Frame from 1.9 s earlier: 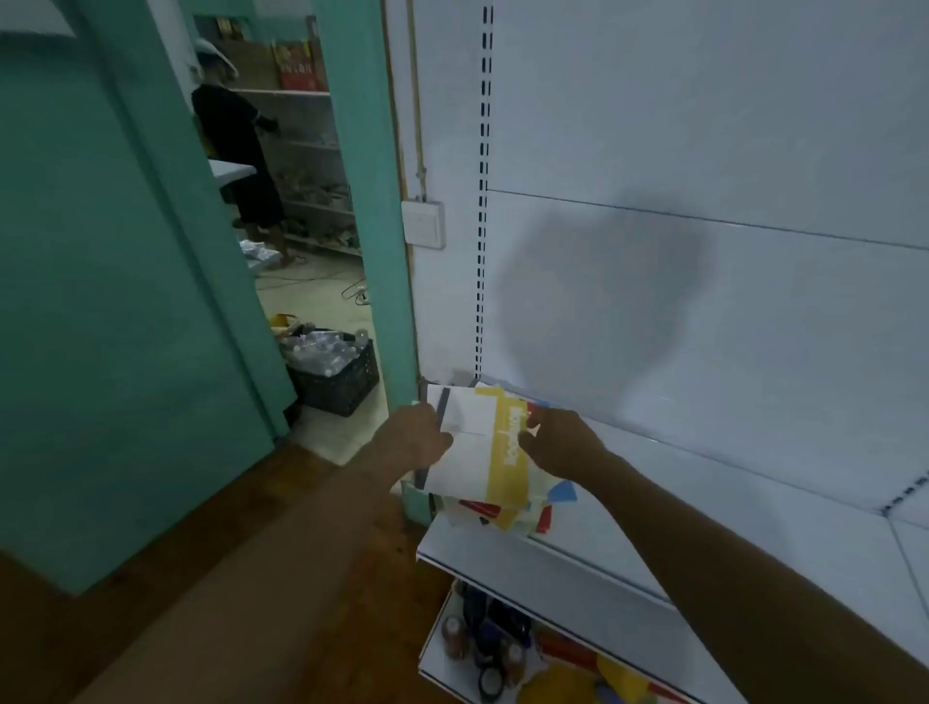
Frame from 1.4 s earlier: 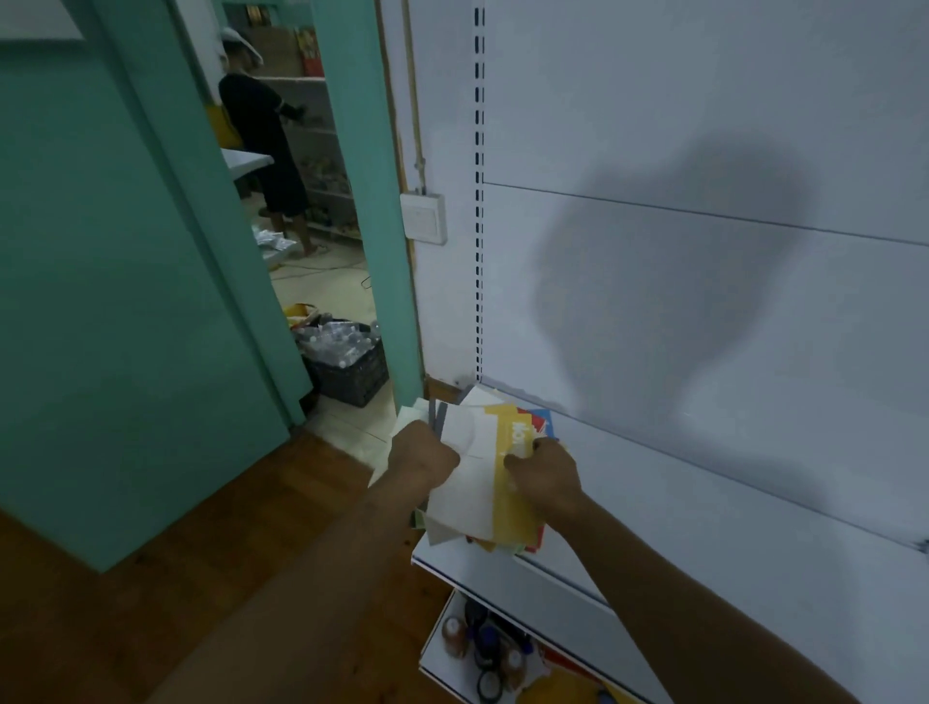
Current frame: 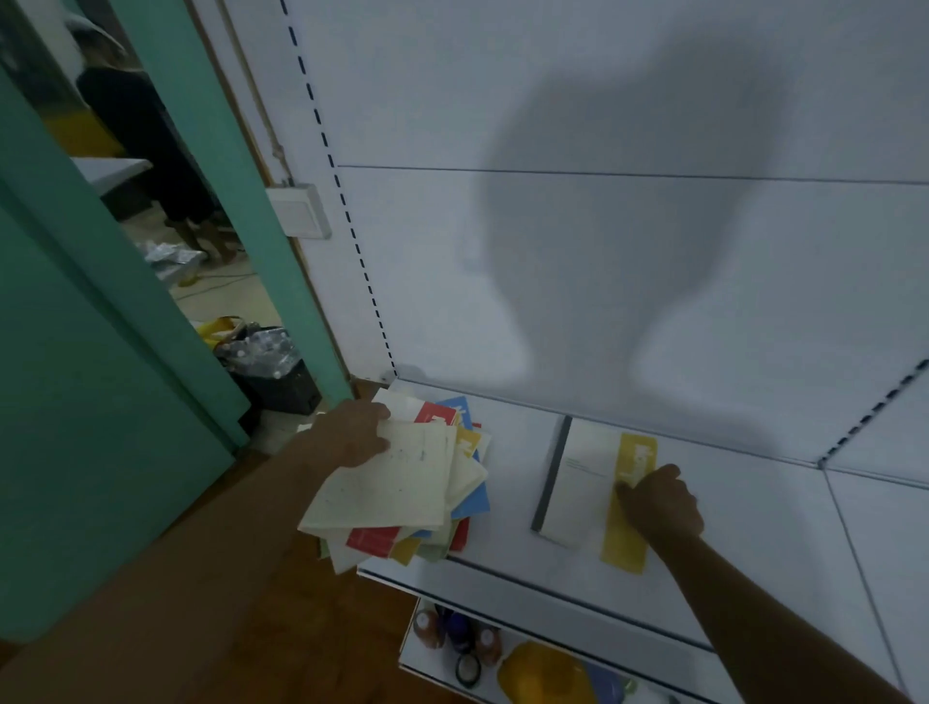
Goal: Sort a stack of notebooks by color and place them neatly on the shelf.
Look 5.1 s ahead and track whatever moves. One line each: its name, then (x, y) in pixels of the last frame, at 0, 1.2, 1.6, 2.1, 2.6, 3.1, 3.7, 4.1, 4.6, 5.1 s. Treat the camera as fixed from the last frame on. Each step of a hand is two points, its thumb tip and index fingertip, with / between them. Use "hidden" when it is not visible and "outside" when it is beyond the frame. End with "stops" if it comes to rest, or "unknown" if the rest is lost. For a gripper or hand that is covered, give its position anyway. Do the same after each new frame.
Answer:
cream notebooks: (383, 476) (425, 435) (529, 433) (738, 478) (835, 542) (792, 524) (810, 542) (836, 579) (849, 518) (817, 535)
left hand: (391, 437)/(387, 405) (416, 366)/(403, 390) (498, 357)/(500, 374) (669, 384)/(661, 403) (777, 460)/(752, 471) (735, 462)/(720, 481) (789, 484)/(787, 466) (881, 520)/(893, 508) (812, 479)/(765, 434) (767, 542)/(745, 524)
right hand: (622, 484)/(663, 484) (501, 416)/(493, 414) (602, 405)/(591, 394) (869, 455)/(828, 441) outside/(864, 470) (858, 512)/(847, 494) (917, 491)/(914, 481) (885, 544)/(863, 532) (888, 507)/(867, 494) (863, 556)/(887, 544)

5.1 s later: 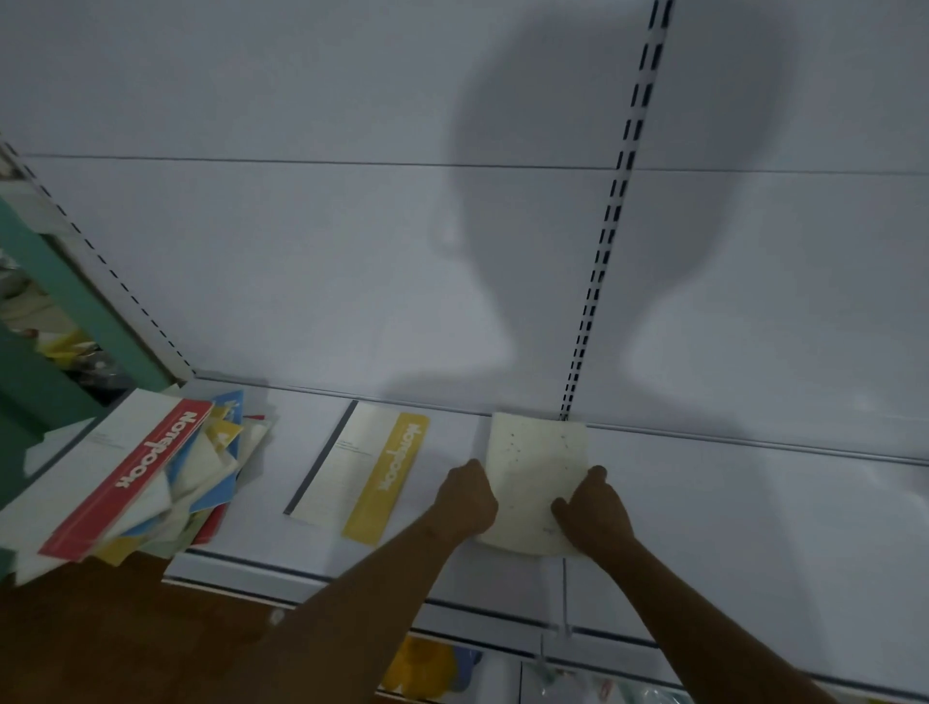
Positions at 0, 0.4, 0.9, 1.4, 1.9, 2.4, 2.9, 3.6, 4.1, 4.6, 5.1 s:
cream notebooks: (534, 483) (514, 485) (507, 477) (492, 474) stops
white notebooks with red stripe: (105, 473) (105, 473) (105, 473) (127, 466) (136, 474) (295, 418) (651, 578) (772, 580) (627, 512) (613, 500) (616, 471)
left hand: (484, 495)/(476, 482) (458, 494)/(455, 490) (441, 482)/(427, 467) (97, 439)/(78, 424) (75, 482)/(54, 464) (196, 421)/(207, 408) (575, 647)/(588, 548) (749, 613)/(698, 568) (600, 531)/(588, 535) (610, 514)/(575, 492) (351, 549)/(329, 539)
right hand: (556, 496)/(583, 483) (526, 500)/(562, 476) (513, 494)/(551, 477) (206, 465)/(212, 477) (120, 480)/(113, 490) (279, 418)/(292, 422) (696, 613)/(721, 595) (867, 617)/(877, 597) (660, 519)/(675, 499) (650, 508)/(668, 499) (394, 494)/(400, 486)

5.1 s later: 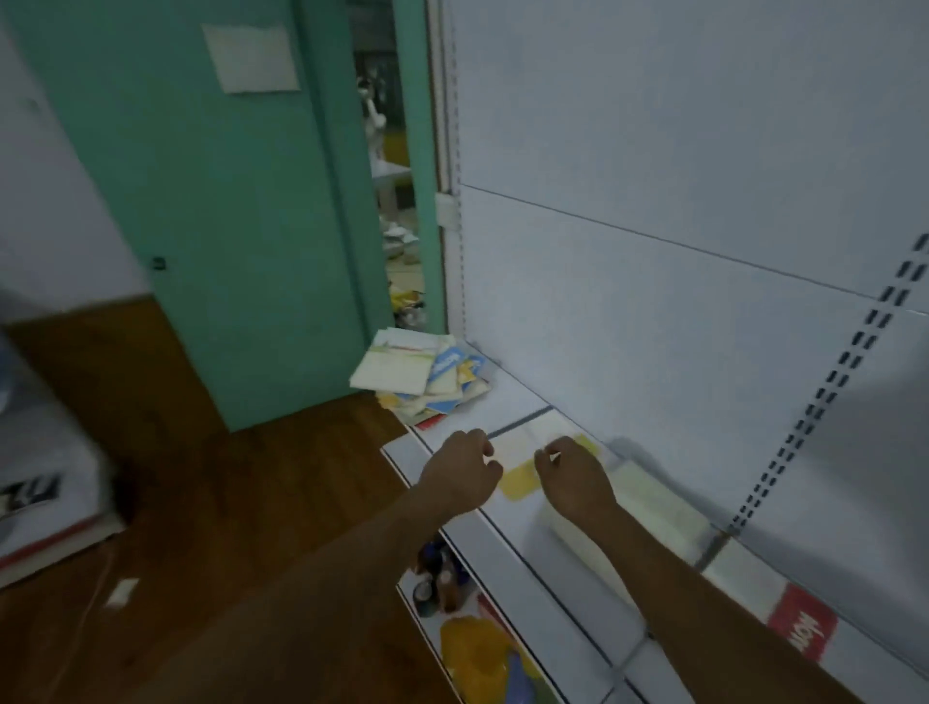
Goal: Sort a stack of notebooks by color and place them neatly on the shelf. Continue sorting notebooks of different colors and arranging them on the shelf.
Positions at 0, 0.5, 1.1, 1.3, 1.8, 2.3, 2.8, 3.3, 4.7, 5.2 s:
notebooks with landscape cover: (398, 363) (398, 363) (398, 363) (398, 363) (392, 367) (390, 350) (395, 361) (418, 368) outside hidden
left hand: (497, 459)/(488, 449) (204, 413)/(204, 414) (269, 366)/(272, 368) (311, 357)/(314, 362) (368, 361)/(364, 364) (359, 339)/(362, 338) (362, 348)/(365, 351) (350, 358)/(357, 357) outside outside
right hand: (539, 452)/(545, 455) (286, 379)/(293, 393) (329, 338)/(335, 346) (381, 334)/(393, 341) (408, 354)/(424, 364) (413, 342)/(415, 358) (408, 352)/(415, 362) (429, 358)/(440, 364) outside unknown

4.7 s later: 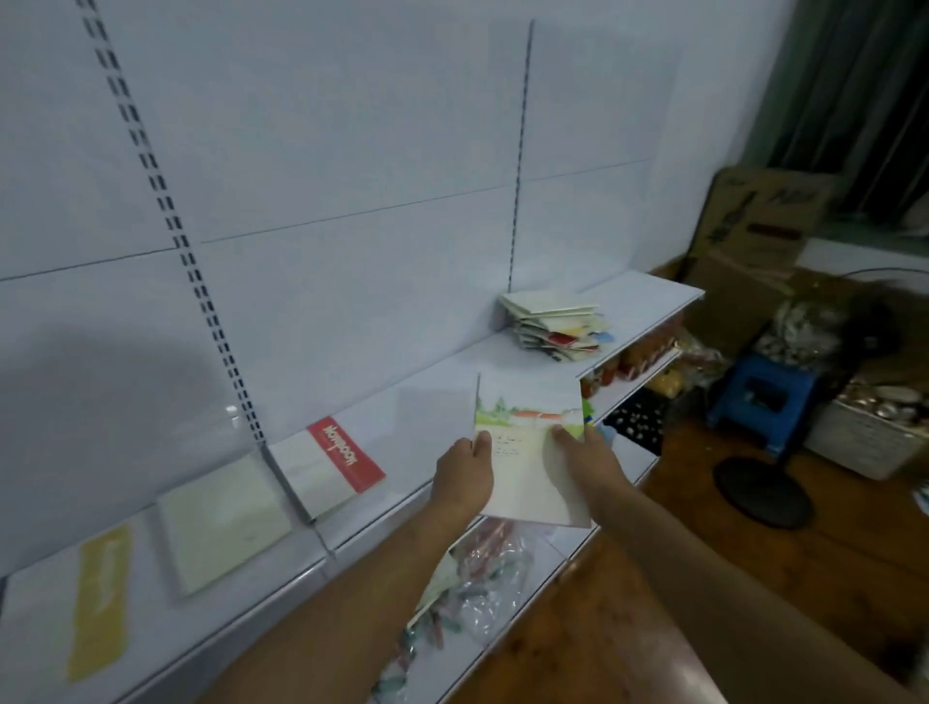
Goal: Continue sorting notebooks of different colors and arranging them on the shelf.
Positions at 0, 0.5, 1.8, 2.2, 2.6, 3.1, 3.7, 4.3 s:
notebooks with landscape cover: (531, 446) (577, 395) (403, 426) stops
left hand: (482, 428)/(481, 454) (542, 378)/(534, 376) (395, 414)/(381, 419) (279, 452)/(280, 463) outside unknown
right hand: (554, 424)/(554, 426) (596, 380)/(603, 379) (416, 407)/(429, 393) (293, 417)/(296, 423) outside unknown

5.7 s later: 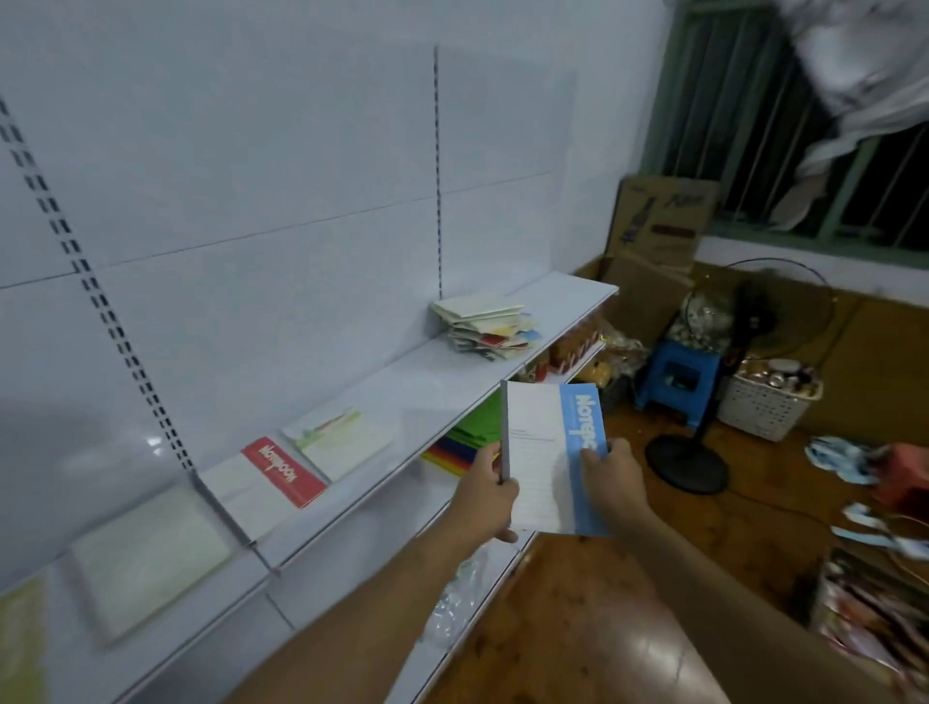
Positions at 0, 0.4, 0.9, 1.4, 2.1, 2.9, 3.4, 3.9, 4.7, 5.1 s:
white notebooks with blue stripe: (555, 457) (585, 400) (494, 334) (408, 379) (406, 398) stops
left hand: (513, 481)/(501, 439) (551, 406)/(544, 380) (470, 341)/(463, 332) (412, 385)/(391, 390) (388, 393)/(374, 401) outside unknown
right hand: (587, 444)/(597, 446) (609, 391)/(617, 395) (514, 322)/(518, 319) (423, 354)/(424, 354) (393, 379)/(390, 379) outside unknown

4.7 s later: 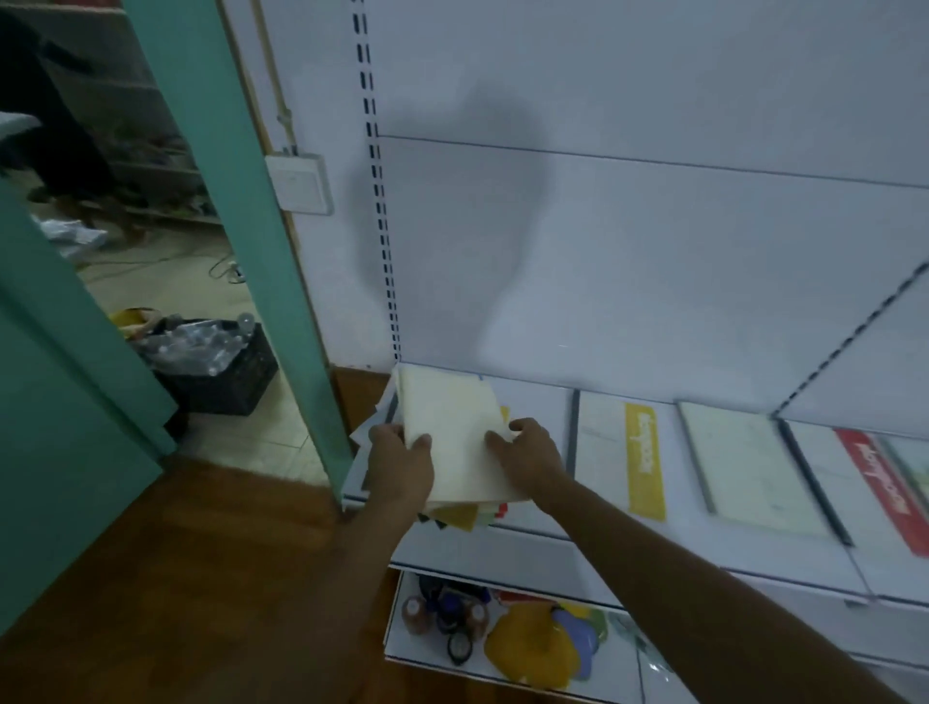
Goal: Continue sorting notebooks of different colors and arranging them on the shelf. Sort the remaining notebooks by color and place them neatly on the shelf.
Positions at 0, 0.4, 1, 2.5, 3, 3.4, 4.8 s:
cream notebooks: (456, 435) (579, 426) (777, 472) (756, 468) stops
white notebooks with yellow stripe: (453, 514) (453, 514) (453, 514) (451, 447) (471, 442) (557, 413) (620, 450)
left hand: (425, 433)/(406, 428) (555, 421)/(536, 411) (775, 489)/(746, 459) (421, 462)/(388, 441) (428, 472)/(429, 472) (528, 451)/(520, 443) (599, 445)/(578, 437)
right hand: (490, 428)/(512, 423) (619, 425)/(627, 437) (827, 473)/(831, 469) (508, 450)/(507, 465) (500, 472)/(516, 466) (604, 429)/(599, 433) (667, 447)/(675, 441)

